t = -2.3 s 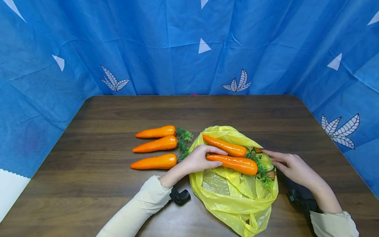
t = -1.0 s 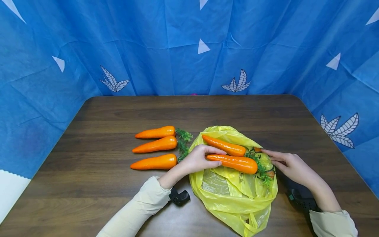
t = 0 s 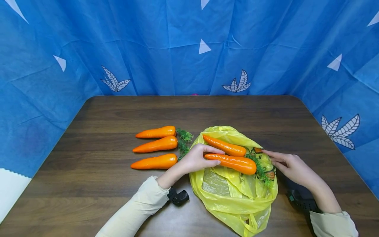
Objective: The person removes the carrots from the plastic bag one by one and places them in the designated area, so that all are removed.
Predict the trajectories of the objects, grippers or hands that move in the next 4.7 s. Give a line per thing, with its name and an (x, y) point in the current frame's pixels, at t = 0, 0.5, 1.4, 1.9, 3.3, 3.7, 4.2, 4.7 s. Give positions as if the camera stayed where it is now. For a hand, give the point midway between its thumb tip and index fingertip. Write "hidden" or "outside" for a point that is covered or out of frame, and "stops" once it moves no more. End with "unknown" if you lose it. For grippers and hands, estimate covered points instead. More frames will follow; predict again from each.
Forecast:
orange carrot with green leaves: (234, 163) (233, 162) (233, 159) (234, 158) (236, 157) (226, 165) (228, 162) (215, 154)
left hand: (222, 159) (221, 159) (219, 156) (219, 154) (220, 153) (213, 163) (211, 159) (197, 151)

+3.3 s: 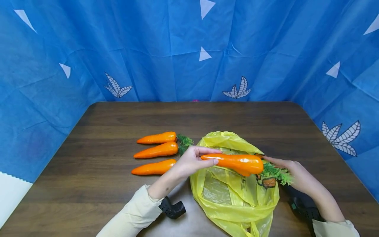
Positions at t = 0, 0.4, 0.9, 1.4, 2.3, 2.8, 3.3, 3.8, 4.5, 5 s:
orange carrot with green leaves: (236, 162) (226, 171) (228, 168) (215, 159) (164, 160) (155, 178) (156, 181) (156, 180) (156, 176) (156, 177)
left hand: (220, 158) (214, 168) (211, 164) (198, 156) (148, 159) (140, 179) (141, 182) (142, 181) (142, 175) (140, 176)

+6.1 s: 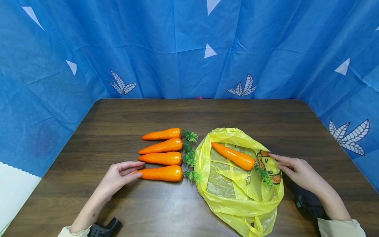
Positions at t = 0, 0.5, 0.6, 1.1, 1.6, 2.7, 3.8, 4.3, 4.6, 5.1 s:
orange carrot with green leaves: (235, 157) (235, 157) (235, 157) (235, 157) (235, 157) (237, 157) (241, 163) (242, 163) (241, 164) (245, 158)
left hand: (140, 170) (137, 162) (138, 161) (159, 149) (203, 148) (241, 153) (239, 164) (239, 164) (239, 164) (241, 159)

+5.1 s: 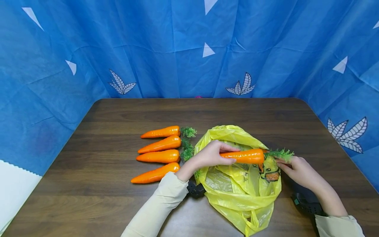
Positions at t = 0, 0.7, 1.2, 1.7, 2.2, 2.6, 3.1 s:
orange carrot with green leaves: (243, 157) (246, 150) (231, 138) (190, 122) (162, 119) (160, 119) (163, 120)
left hand: (239, 158) (239, 152) (223, 139) (183, 124) (155, 120) (152, 119) (156, 120)

